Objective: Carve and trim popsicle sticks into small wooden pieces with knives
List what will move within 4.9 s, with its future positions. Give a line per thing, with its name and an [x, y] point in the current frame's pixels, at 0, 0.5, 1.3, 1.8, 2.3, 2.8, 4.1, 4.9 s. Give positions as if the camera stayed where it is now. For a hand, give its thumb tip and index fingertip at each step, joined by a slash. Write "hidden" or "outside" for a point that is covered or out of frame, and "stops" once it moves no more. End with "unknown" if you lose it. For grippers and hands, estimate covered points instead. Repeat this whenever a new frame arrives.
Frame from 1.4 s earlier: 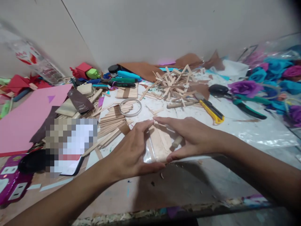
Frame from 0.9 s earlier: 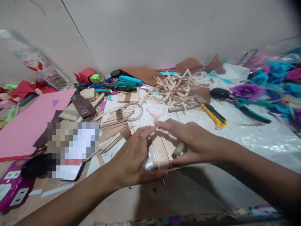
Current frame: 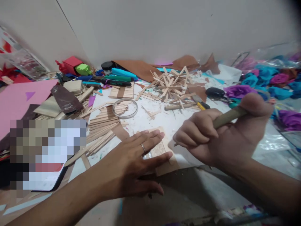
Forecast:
wood-handled carving knife: [221, 121] [200, 122] [201, 131] [201, 130] [202, 127] [203, 127] [204, 125] [203, 132]
left hand: [160, 193]/[170, 156] [159, 190]/[174, 158] [158, 195]/[173, 158] [157, 193]/[171, 159] [159, 191]/[171, 158] [158, 187]/[171, 158] [153, 175]/[145, 145] [135, 151]/[142, 142]
right hand: [266, 81]/[225, 137] [215, 95]/[203, 135] [223, 122]/[205, 142] [210, 125]/[208, 142] [212, 115]/[207, 138] [224, 111]/[207, 140] [221, 111]/[206, 142] [215, 123]/[207, 148]

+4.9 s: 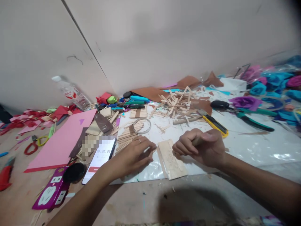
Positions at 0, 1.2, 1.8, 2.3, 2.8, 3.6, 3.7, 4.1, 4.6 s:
wood-handled carving knife: [195, 142] [199, 137] [199, 137] [198, 138] [196, 139] [193, 141] [192, 141] [188, 144] [187, 148]
trimmed popsicle stick piece: [147, 149] [171, 153] [174, 153] [174, 154] hidden hidden hidden hidden hidden
left hand: [152, 158]/[157, 151] [164, 161]/[171, 155] [168, 164]/[174, 159] [170, 163]/[175, 162] [174, 155]/[169, 164] [173, 159]/[171, 163] unknown
right hand: [200, 136]/[201, 154] [204, 125]/[204, 147] [207, 124]/[204, 148] [200, 128]/[204, 147] [199, 136]/[203, 149] [189, 129]/[201, 149] [187, 130]/[201, 150] [183, 132]/[195, 153] [182, 132]/[193, 153]

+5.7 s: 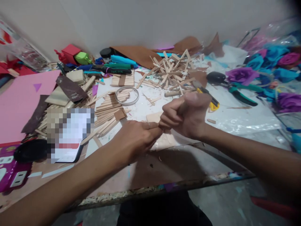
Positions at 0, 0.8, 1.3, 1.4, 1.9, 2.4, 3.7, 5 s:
wood-handled carving knife: [182, 109] [195, 102] [191, 104] [191, 104] [183, 111] [221, 95] [189, 109] [189, 104]
right hand: [192, 83]/[187, 121] [212, 71]/[201, 115] [190, 83]/[194, 117] [192, 82]/[194, 117] [191, 82]/[188, 121] [272, 28]/[219, 110] [189, 93]/[194, 120] [201, 70]/[191, 116]

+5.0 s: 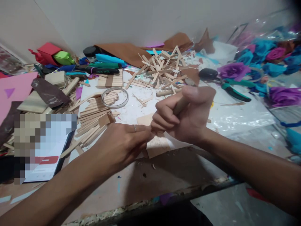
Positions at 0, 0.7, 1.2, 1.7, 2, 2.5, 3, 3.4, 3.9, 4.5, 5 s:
wood-handled carving knife: [180, 107] [173, 122] [180, 117] [190, 106] [183, 109] [174, 117] [220, 88] [210, 88] [204, 95] [199, 98] [206, 92]
trimmed popsicle stick piece: hidden hidden hidden hidden hidden hidden [157, 136] [156, 132] [156, 131] [162, 130] [164, 132]
left hand: [147, 140]/[154, 141] [145, 142]/[153, 141] [144, 141]/[154, 141] [148, 142]/[155, 140] [148, 142]/[153, 141] [147, 142]/[154, 141] [147, 143]/[155, 139] [145, 145]/[153, 139] [152, 157]/[157, 139] [156, 168]/[164, 140] [157, 166]/[156, 134]
right hand: [190, 64]/[183, 120] [178, 98]/[180, 130] [200, 81]/[182, 130] unknown

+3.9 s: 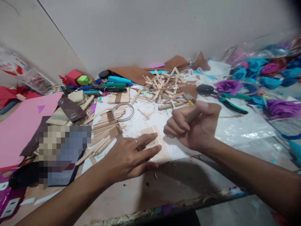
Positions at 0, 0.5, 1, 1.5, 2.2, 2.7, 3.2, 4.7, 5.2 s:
wood-handled carving knife: [191, 116] [188, 118] [192, 115] [188, 124] [185, 126] [180, 123] [161, 116] [181, 112] [168, 120]
trimmed popsicle stick piece: [159, 142] [164, 141] [166, 143] [163, 144] [163, 146] [161, 145] [161, 152] [162, 145] hidden
left hand: [155, 166]/[160, 149] [159, 177]/[166, 150] [159, 175]/[159, 145] [160, 181]/[160, 151] [160, 174]/[156, 156] [158, 173]/[157, 157] [161, 174]/[160, 154] [159, 173]/[160, 152] unknown
right hand: [207, 86]/[194, 128] [207, 89]/[192, 132] [212, 84]/[195, 127] [209, 97]/[192, 136] [202, 102]/[190, 137] [191, 93]/[185, 133] [157, 86]/[168, 121] [189, 75]/[189, 120] [172, 90]/[176, 130]

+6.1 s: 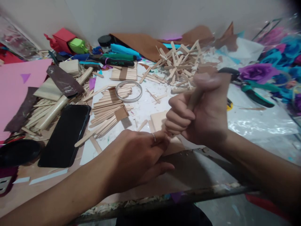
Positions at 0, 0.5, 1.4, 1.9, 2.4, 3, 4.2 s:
wood-handled carving knife: [193, 102] [190, 108] [221, 88] [220, 91] [224, 100] [218, 103] hidden
trimmed popsicle stick piece: hidden hidden [176, 134] [176, 135] [176, 137] [175, 139] [159, 116]
left hand: [172, 165]/[164, 151] [172, 162]/[167, 145] [165, 141]/[164, 135] [160, 138]/[165, 138] unknown
right hand: [198, 63]/[199, 112] [179, 71]/[195, 118] [247, 38]/[222, 102] [256, 36]/[218, 108] [258, 41]/[222, 117] [269, 44]/[220, 119] unknown

